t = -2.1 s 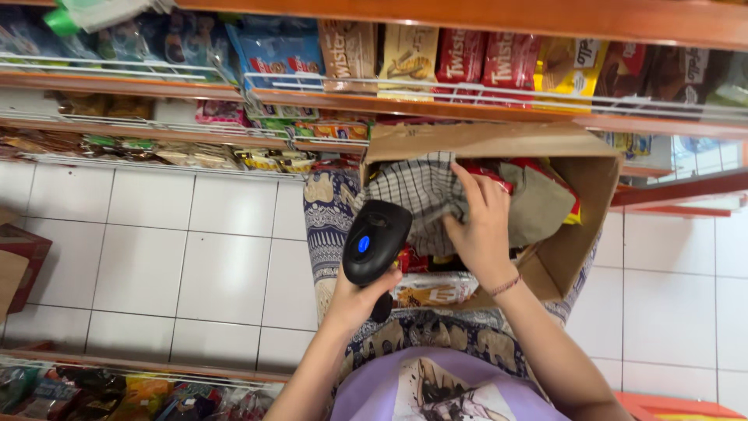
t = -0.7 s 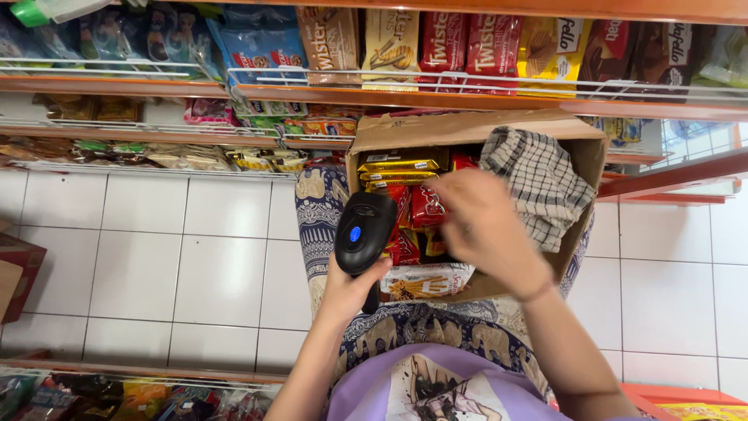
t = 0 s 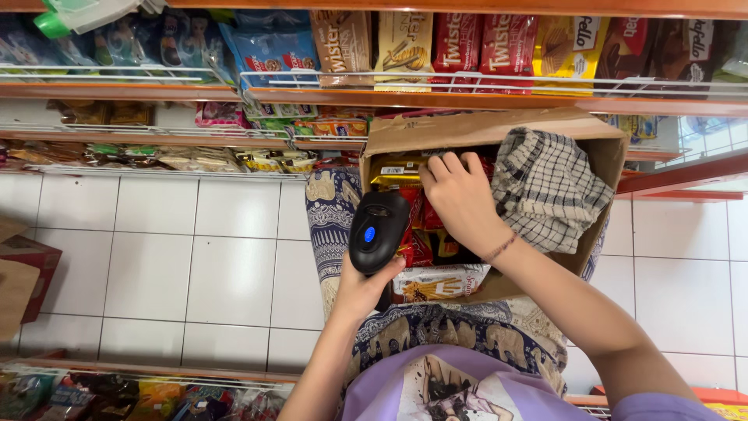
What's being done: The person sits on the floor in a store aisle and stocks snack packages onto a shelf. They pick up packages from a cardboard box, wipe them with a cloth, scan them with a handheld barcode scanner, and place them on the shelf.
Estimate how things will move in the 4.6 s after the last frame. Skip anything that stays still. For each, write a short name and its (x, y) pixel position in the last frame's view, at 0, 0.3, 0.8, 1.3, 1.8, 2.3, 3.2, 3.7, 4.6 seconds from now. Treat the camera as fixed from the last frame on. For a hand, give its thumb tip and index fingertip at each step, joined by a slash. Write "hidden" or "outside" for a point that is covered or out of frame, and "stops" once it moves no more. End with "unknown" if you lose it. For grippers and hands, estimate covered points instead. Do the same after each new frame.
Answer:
black handheld barcode scanner: (378, 230) (359, 241) (418, 259) (494, 268) (497, 271) (506, 275) (546, 194) (525, 216) (524, 159)
gold Wafello wafer pack: (403, 167) (417, 181) (518, 209) (589, 192) (575, 198) (559, 204) (683, 189) (621, 197) (623, 65)
left hand: (404, 262)/(396, 253) (391, 272)/(383, 226) (455, 318)/(446, 227) (492, 300)/(501, 253) (496, 304)/(505, 262) (531, 321)/(519, 213) (563, 250)/(572, 145) (508, 261)/(541, 198) (541, 186)/(547, 152)
right hand: (437, 188)/(425, 165) (443, 231)/(426, 200) (535, 241)/(537, 187) (593, 227)/(602, 197) unknown

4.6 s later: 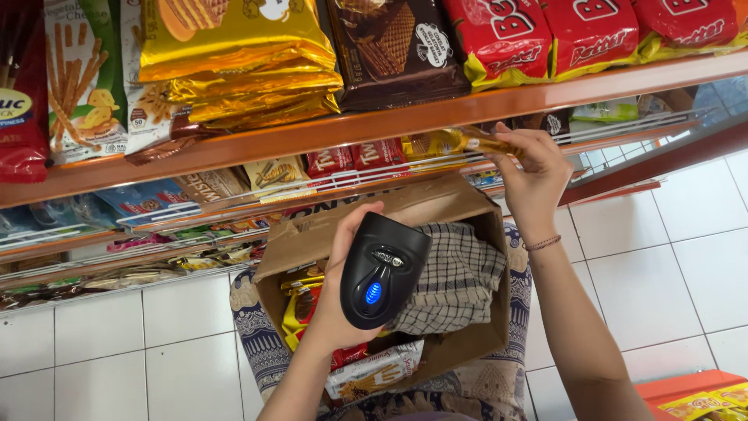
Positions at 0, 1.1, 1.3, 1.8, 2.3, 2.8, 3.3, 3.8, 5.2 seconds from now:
black handheld barcode scanner: (383, 270) (377, 258) (374, 257) (375, 255) (374, 254) (371, 252) (351, 266) (260, 338) (250, 398)
gold Wafello wafer pack: (465, 143) (438, 157) (452, 158) (473, 134) (476, 133) (445, 139) (428, 143) (427, 135) (427, 135)
gold Wafello wafer pack: (303, 277) (303, 277) (303, 277) (303, 277) (303, 277) (303, 277) (303, 277) (303, 277) (317, 310)
left hand: (404, 294)/(403, 259) (406, 280)/(400, 247) (404, 281)/(398, 248) (405, 278)/(399, 247) (402, 279)/(395, 244) (402, 276)/(394, 238) (390, 287)/(358, 226) (312, 352)/(299, 325) outside/(267, 357)
right hand: (493, 150)/(499, 134) (485, 146)/(477, 124) (496, 144)/(496, 136) (505, 116)/(513, 109) (516, 107)/(516, 104) (475, 139)/(478, 126) (462, 144)/(459, 132) (447, 219)/(447, 212) (363, 307)/(352, 270)

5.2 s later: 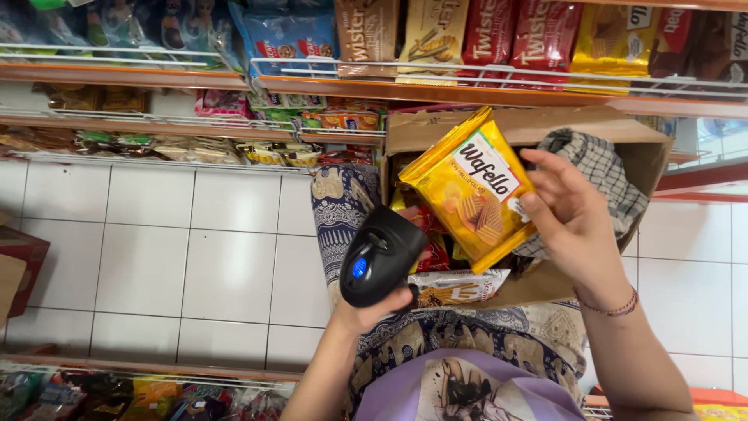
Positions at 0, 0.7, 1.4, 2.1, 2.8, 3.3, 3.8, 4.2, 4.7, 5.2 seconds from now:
black handheld barcode scanner: (380, 257) (486, 288) (559, 312) (469, 243) (571, 224) (581, 174) (590, 151) (598, 137) stops
gold Wafello wafer pack: (472, 189) (560, 230) (586, 218) (549, 215) (672, 178) (670, 100) (622, 69) (611, 73) (618, 60) (613, 56)
left hand: (410, 296)/(399, 227) (483, 334)/(497, 283) (529, 355)/(552, 282) (501, 299)/(500, 219) (581, 270)/(608, 186) (597, 214)/(609, 162) (602, 192)/(616, 141) (601, 176)/(616, 129) (599, 171)/(615, 127) (599, 168)/(617, 116)
right hand: (522, 198)/(520, 158) (622, 212)/(548, 187) (643, 192)/(562, 177) (589, 229)/(595, 175) (675, 175)/(701, 149) (682, 96)/(701, 67) (648, 79)/(670, 54) (644, 67)/(656, 60) (644, 76)/(652, 50) (640, 64)/(653, 48)

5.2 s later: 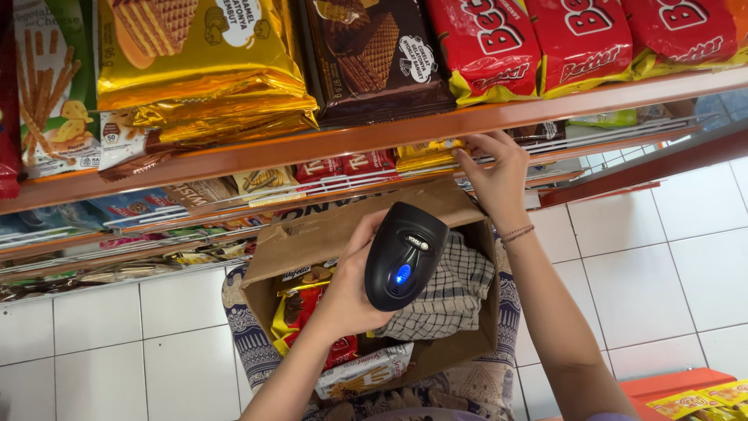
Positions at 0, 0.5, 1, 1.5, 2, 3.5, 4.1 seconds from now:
black handheld barcode scanner: (406, 256) (404, 253) (400, 251) (397, 248) (393, 249) (263, 389) outside
gold Wafello wafer pack: (303, 277) (303, 277) (303, 277) (303, 277) (303, 277) (284, 289) (358, 333)
left hand: (414, 290)/(416, 239) (411, 287)/(414, 239) (415, 282)/(412, 243) (415, 282)/(409, 246) (412, 283)/(406, 247) (296, 412)/(289, 398) outside/(279, 386)
right hand: (458, 152)/(464, 137) (447, 161)/(428, 145) (432, 166)/(439, 148) (434, 157)/(439, 142) (457, 158)/(443, 148) (309, 307)/(294, 288) (392, 346)/(393, 313)

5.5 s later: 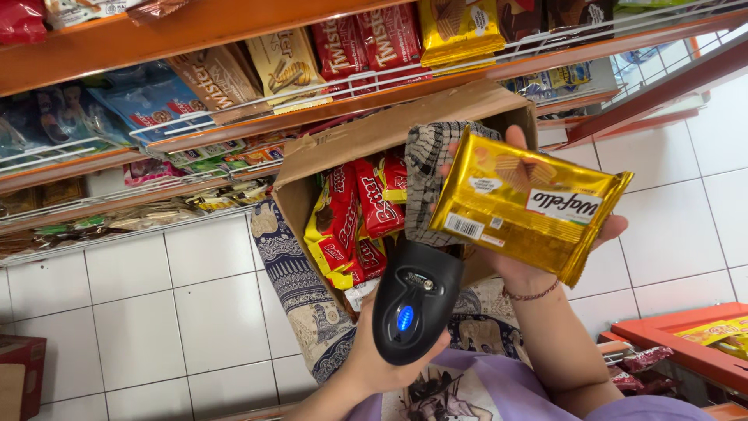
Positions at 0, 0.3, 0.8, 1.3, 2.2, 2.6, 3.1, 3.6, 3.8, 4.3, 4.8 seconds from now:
black handheld barcode scanner: (416, 302) (428, 300) (422, 301) (376, 301) (391, 271) (448, 227) (450, 121) (446, 99) (447, 92) (440, 86) (440, 84)
gold Wafello wafer pack: (528, 206) (537, 199) (526, 209) (441, 222) (502, 217) (493, 123) (461, 54) (470, 22) stops
left hand: (446, 338)/(434, 300) (456, 341)/(443, 304) (451, 346)/(437, 302) (407, 373)/(436, 296) (406, 331)/(422, 205) (469, 280)/(448, 175) (469, 171)/(451, 97) (414, 131)/(450, 77) (420, 125)/(449, 78) (422, 122)/(444, 67) (420, 121)/(448, 58)
right hand: (541, 164)/(505, 121) (565, 169)/(526, 119) (590, 249)/(525, 127) (424, 294)/(424, 222) (544, 199)/(548, 131) (521, 168)/(540, 123) (504, 106)/(508, 92) (490, 44)/(494, 34) (488, 36)/(494, 29) (480, 46)/(495, 32) (477, 63)/(492, 25)

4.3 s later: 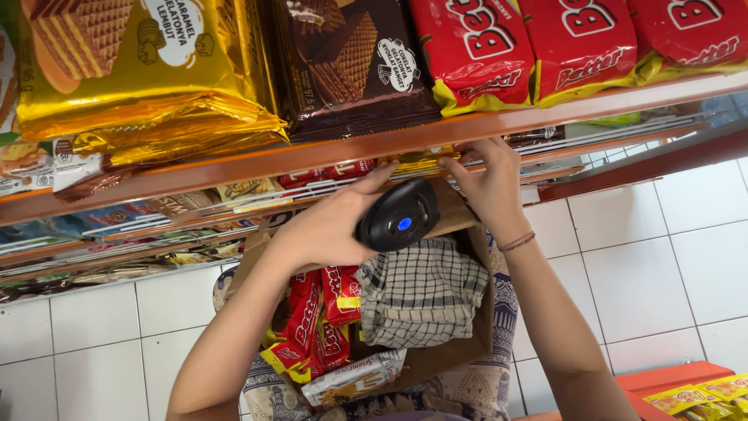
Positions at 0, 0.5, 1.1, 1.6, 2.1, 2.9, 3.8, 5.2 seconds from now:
black handheld barcode scanner: (399, 215) (397, 216) (397, 207) (394, 204) (404, 218) (405, 213) (413, 219) (416, 217)
gold Wafello wafer pack: (421, 160) (424, 162) (423, 161) (447, 166) (494, 164) (429, 168) (436, 168) (460, 165)
left hand: (379, 251)/(403, 195) (376, 252)/(406, 190) (380, 245)/(393, 187) (386, 242)/(391, 180) (376, 252)/(399, 197) (375, 242)/(403, 187) (380, 248)/(413, 196) (388, 248)/(413, 190)
right hand: (445, 161)/(459, 150) (440, 180)/(455, 149) (443, 167)/(455, 144) (453, 173)/(465, 153) (521, 168)/(526, 166) (480, 180)/(482, 156) (435, 169)/(456, 149) (512, 153)/(520, 147)

